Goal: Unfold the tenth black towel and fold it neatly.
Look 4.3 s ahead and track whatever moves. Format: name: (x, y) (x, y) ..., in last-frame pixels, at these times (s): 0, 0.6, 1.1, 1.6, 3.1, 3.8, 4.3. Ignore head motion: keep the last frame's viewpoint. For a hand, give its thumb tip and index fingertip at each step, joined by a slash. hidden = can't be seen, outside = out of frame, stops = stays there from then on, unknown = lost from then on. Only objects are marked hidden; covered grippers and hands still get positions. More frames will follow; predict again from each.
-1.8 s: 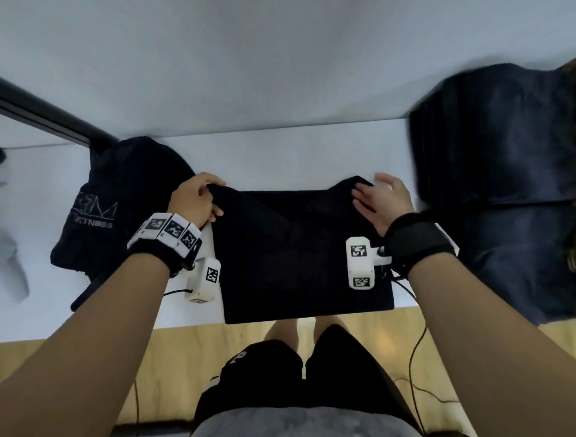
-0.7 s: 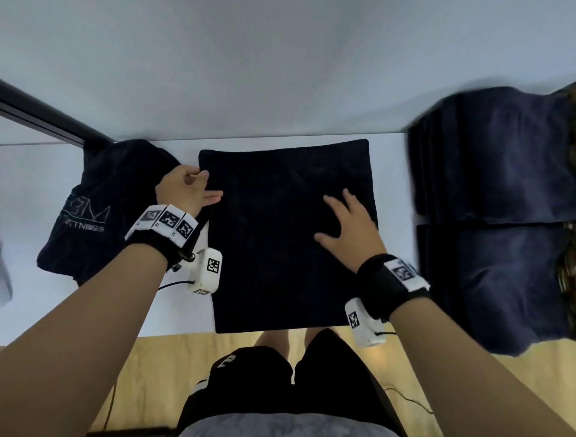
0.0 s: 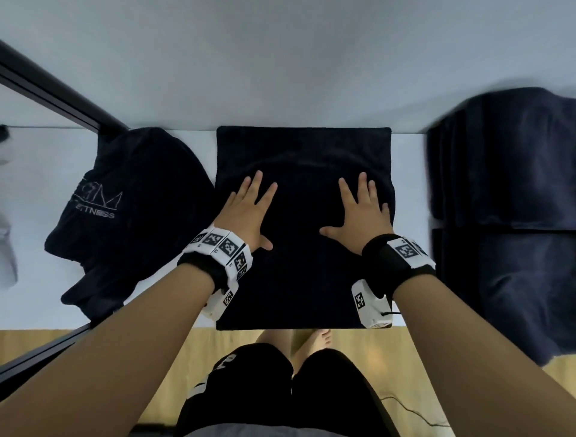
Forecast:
black towel with logo: (302, 227) (305, 222) (308, 251) (304, 264) (307, 242) (305, 247) (306, 265)
left hand: (268, 247)/(271, 183) (264, 251)/(263, 233) (209, 329)/(214, 328) (246, 321)/(239, 324) (218, 280)/(211, 272) (231, 340)/(219, 346) (240, 343)/(226, 350)
right hand: (322, 230)/(343, 178) (364, 353)/(368, 352) (362, 324)/(364, 332) (359, 336)/(364, 349) (380, 276)/(389, 265) (358, 341)/(359, 338) (357, 353)/(379, 366)

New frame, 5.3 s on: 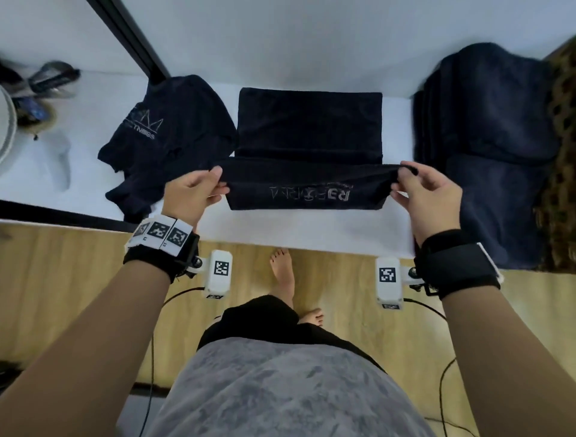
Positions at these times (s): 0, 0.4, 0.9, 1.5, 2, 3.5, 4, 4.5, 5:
black towel with logo: (310, 158) (311, 137) (307, 152) (310, 153) (306, 145) (323, 241) (325, 112) (322, 133) (310, 185)
left hand: (219, 169)/(220, 176) (231, 93)/(228, 105) (241, 93)/(238, 98) (260, 107)/(253, 102) (245, 111)/(235, 110) (73, 116)/(59, 143) (133, 18)/outside (191, 140)/(196, 130) (218, 210)/(227, 207)
right hand: (401, 170)/(400, 163) (417, 94)/(408, 118) (384, 112)/(382, 117) (362, 104)/(365, 102) (377, 97)/(381, 94) outside (533, 47)/(552, 26) (443, 154)/(451, 142) (385, 219)/(385, 214)

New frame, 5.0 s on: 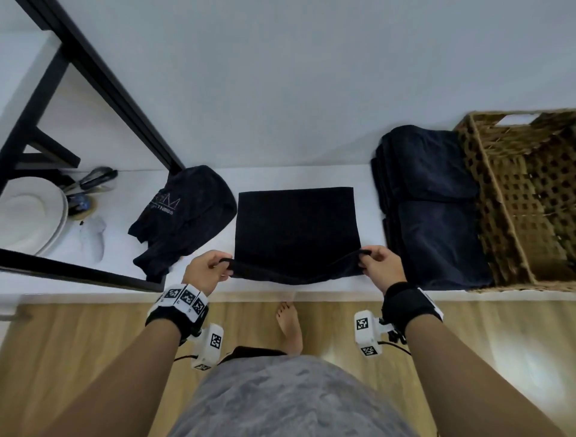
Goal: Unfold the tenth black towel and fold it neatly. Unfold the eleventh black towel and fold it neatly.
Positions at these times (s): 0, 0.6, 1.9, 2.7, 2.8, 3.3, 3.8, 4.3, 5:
black towel with logo: (296, 236) (296, 231) (299, 232) (287, 248) (287, 242) (283, 247) (284, 257) (399, 237) (419, 246)
left hand: (224, 263)/(230, 260) (229, 211)/(235, 211) (254, 215)/(248, 196) (271, 227)/(261, 217) (287, 228)/(277, 217) (286, 238)/(290, 232) (283, 241)/(275, 237) (399, 206)/(397, 210) (443, 237)/(418, 242)
right hand: (361, 258)/(359, 253) (354, 202)/(354, 207) (335, 218)/(345, 199) (307, 246)/(307, 225) (307, 247)/(306, 226) (304, 233)/(313, 231) (298, 241)/(302, 243) (444, 201)/(465, 187) (459, 232)/(469, 213)

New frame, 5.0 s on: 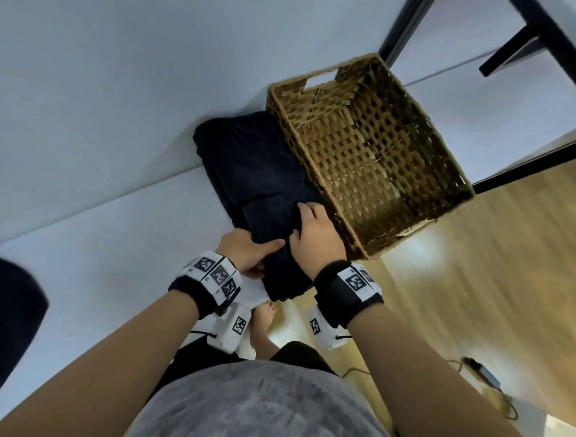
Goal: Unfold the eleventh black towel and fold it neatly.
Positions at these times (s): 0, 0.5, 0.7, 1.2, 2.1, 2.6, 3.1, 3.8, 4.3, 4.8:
black towel with logo: (284, 236) (288, 236) (301, 240) stops
black towel with logo: (16, 311) (16, 311) (16, 311) outside (61, 341) outside outside (125, 419) (117, 377) (122, 327)
left hand: (285, 241)/(267, 253) (204, 227)/(205, 245) (88, 263)/(94, 268) (17, 365)/(7, 355) outside outside outside outside outside (7, 330)/(20, 342)
right hand: (297, 231)/(302, 204) (247, 210)/(248, 191) (134, 234)/(133, 221) (50, 312)/(53, 305) (16, 355)/outside unknown

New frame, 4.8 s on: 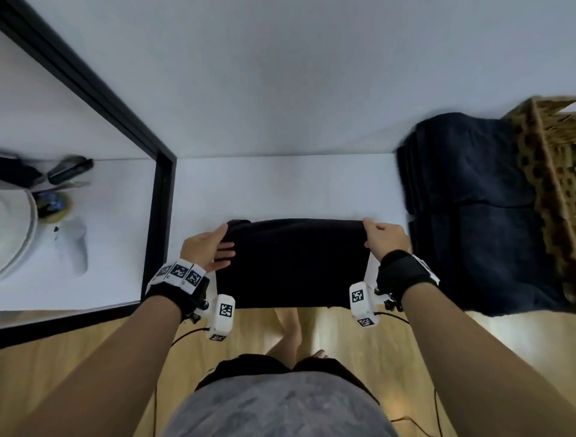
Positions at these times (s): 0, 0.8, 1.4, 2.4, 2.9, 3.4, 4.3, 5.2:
black towel with logo: (293, 263) (288, 240) (288, 241) (286, 225) (285, 223) (285, 223) (286, 243) (286, 237)
left hand: (227, 224)/(227, 238) (212, 203)/(216, 219) (235, 228)/(227, 202) (261, 228)/(253, 179) (261, 225)/(247, 177) (252, 226)/(247, 230) (226, 310)/(222, 321) (213, 215)/(211, 207)
right hand: (370, 217)/(362, 237) (366, 217)/(355, 202) (340, 229)/(348, 198) (309, 228)/(328, 178) (344, 248)/(348, 241) (351, 306)/(364, 316) (357, 301)/(360, 305) (355, 210)/(354, 201)

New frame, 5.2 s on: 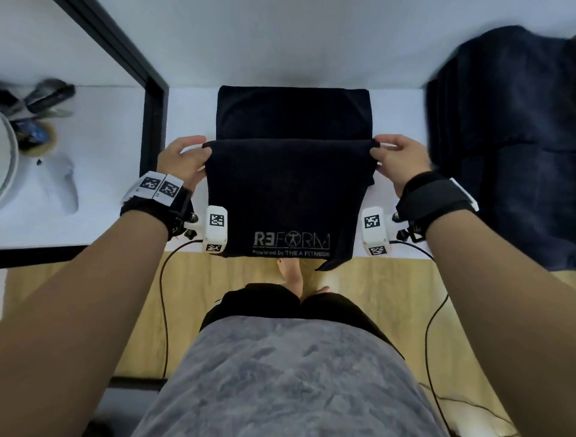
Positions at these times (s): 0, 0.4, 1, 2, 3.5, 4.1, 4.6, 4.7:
black towel with logo: (291, 180) (289, 176) (287, 178) (293, 196) (293, 144) (292, 138) (309, 94) (321, 65)
left hand: (209, 150)/(207, 142) (206, 218)/(203, 216) (223, 258)/(209, 260) (207, 262)/(211, 249) (226, 97)/(222, 97) (223, 84)/(216, 86) (178, 54)/(171, 55) (151, 2)/(148, 10)
right hand: (372, 151)/(371, 141) (337, 233)/(353, 251) (321, 264)/(338, 282) (386, 264)/(371, 250) (364, 98)/(365, 101) (369, 87)/(373, 88) (453, 54)/(467, 50) outside

